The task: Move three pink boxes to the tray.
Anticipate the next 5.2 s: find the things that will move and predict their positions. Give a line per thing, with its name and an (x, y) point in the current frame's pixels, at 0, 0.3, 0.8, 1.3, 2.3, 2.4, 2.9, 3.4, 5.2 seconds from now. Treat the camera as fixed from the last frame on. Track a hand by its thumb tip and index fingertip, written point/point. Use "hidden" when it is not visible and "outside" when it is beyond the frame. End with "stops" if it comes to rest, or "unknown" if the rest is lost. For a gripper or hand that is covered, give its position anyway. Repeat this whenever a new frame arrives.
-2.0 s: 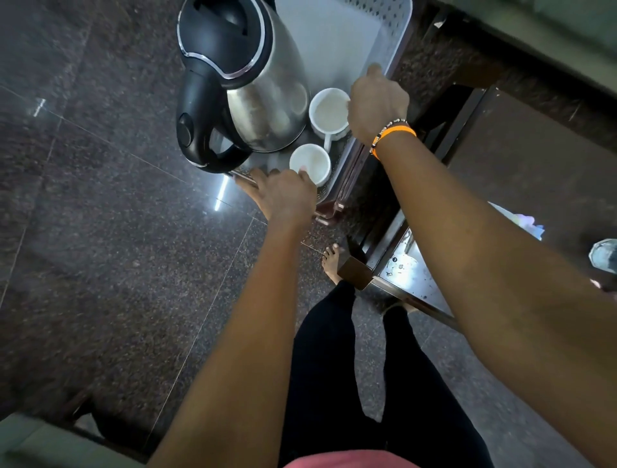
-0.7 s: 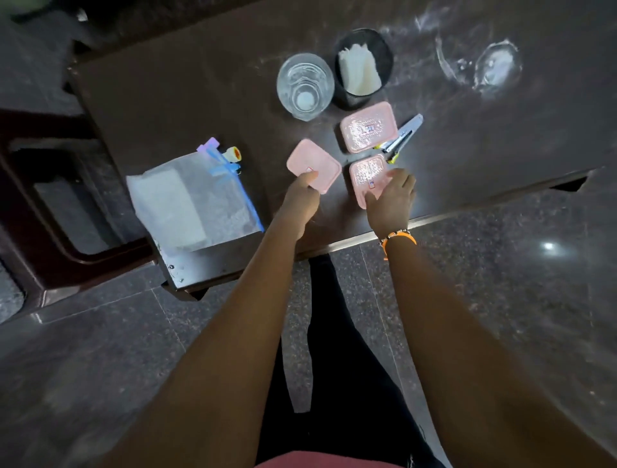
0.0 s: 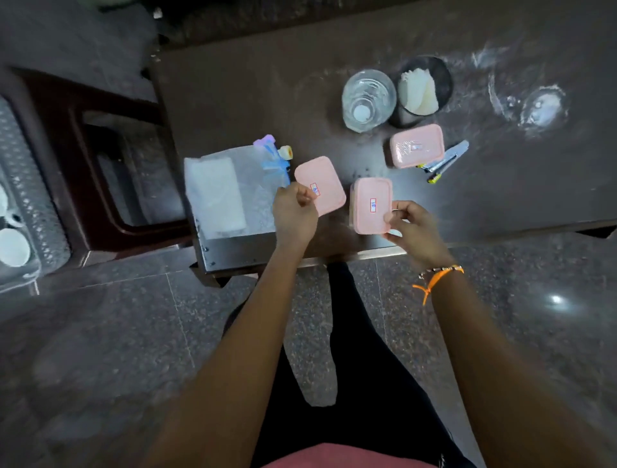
pink box: (321, 185) (184, 213) outside outside hidden hidden hidden hidden hidden
pink box: (372, 206) (246, 203) outside outside outside stops
pink box: (416, 146) (416, 146) (416, 146) (416, 146) (416, 146) (416, 146) (416, 146) (384, 155) outside
left hand: (305, 206)/(315, 198) (175, 243)/(168, 229) outside outside (70, 172)/(84, 165) (132, 176)/(153, 173) (341, 167)/(354, 169) (314, 171)/(327, 171) outside
right hand: (385, 217)/(385, 211) (267, 209)/(256, 202) outside outside (127, 166)/(125, 161) (198, 171)/(197, 165) (402, 161)/(391, 169) (379, 169)/(377, 171) outside

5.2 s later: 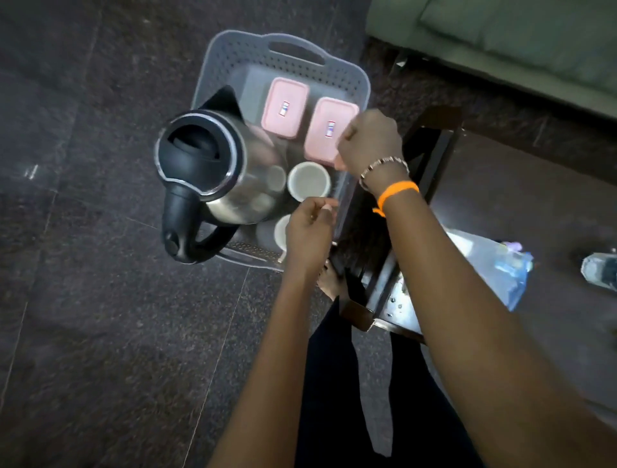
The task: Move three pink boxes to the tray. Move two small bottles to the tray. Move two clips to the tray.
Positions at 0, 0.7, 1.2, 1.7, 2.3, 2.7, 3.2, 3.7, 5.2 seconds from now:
small purple bottle: (514, 247) (514, 247) (514, 247) (510, 248) (366, 189) (308, 91) hidden hidden hidden
small white bottle: (523, 267) (523, 267) (523, 267) (522, 266) (424, 192) (352, 101) hidden hidden hidden
blue clip: (511, 267) (511, 267) (511, 267) (511, 267) (511, 267) (511, 267) (511, 267) (511, 267) (524, 286)
grey and yellow clip: outside outside outside outside outside outside outside outside (578, 310)
zip bag of tissues: (487, 268) (480, 282) (518, 337) (527, 332) stops
left hand: (325, 208)/(338, 206) (453, 286)/(466, 291) (499, 285)/(507, 276) (496, 257)/(503, 250) (370, 213)/(384, 195) (310, 111)/(321, 89) (329, 119)/(343, 99) (474, 272)/(490, 272) (538, 300)/(543, 296)
right hand: (352, 134)/(347, 136) (494, 303)/(516, 292) (562, 313)/(566, 298) (540, 276)/(525, 261) (427, 206)/(436, 187) (355, 120)/(358, 100) (392, 133)/(388, 119) (510, 296)/(502, 284) (598, 323)/(597, 312)

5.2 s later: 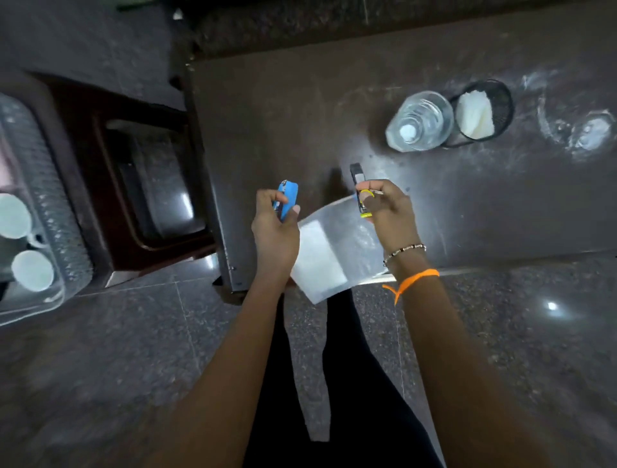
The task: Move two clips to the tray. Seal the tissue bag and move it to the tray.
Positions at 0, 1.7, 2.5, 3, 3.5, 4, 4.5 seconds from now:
blue clip: (286, 198) outside outside stops
grey and yellow clip: (362, 190) outside outside outside stops
zip bag of tissues: (339, 248) (339, 248) (339, 248) (339, 248) (308, 256) (321, 247) (317, 260)
left hand: (292, 208)/(284, 202) outside outside outside (267, 274)/(272, 261) (293, 241)/(278, 208) (300, 231)/(280, 255)
right hand: (363, 197)/(355, 187) outside outside outside (324, 233)/(326, 208) (345, 219)/(343, 223) (311, 194)/(318, 192)

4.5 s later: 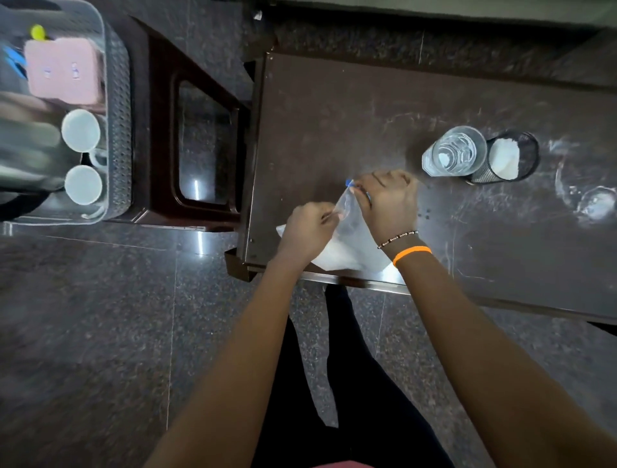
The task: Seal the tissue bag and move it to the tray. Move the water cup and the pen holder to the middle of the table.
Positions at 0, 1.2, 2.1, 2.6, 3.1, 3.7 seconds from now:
zip bag of tissues: (347, 241) (185, 193) outside outside outside hidden
left hand: (337, 214)/(318, 227) (178, 212)/(167, 177) (31, 135)/(44, 130) (56, 141)/(44, 135) (134, 154)/(150, 150) (416, 171)/(422, 178)
right hand: (357, 183)/(360, 185) (259, 193)/(251, 160) (148, 87)/(128, 57) (47, 47)/(43, 32) (197, 128)/(183, 121) (508, 208)/(504, 196)

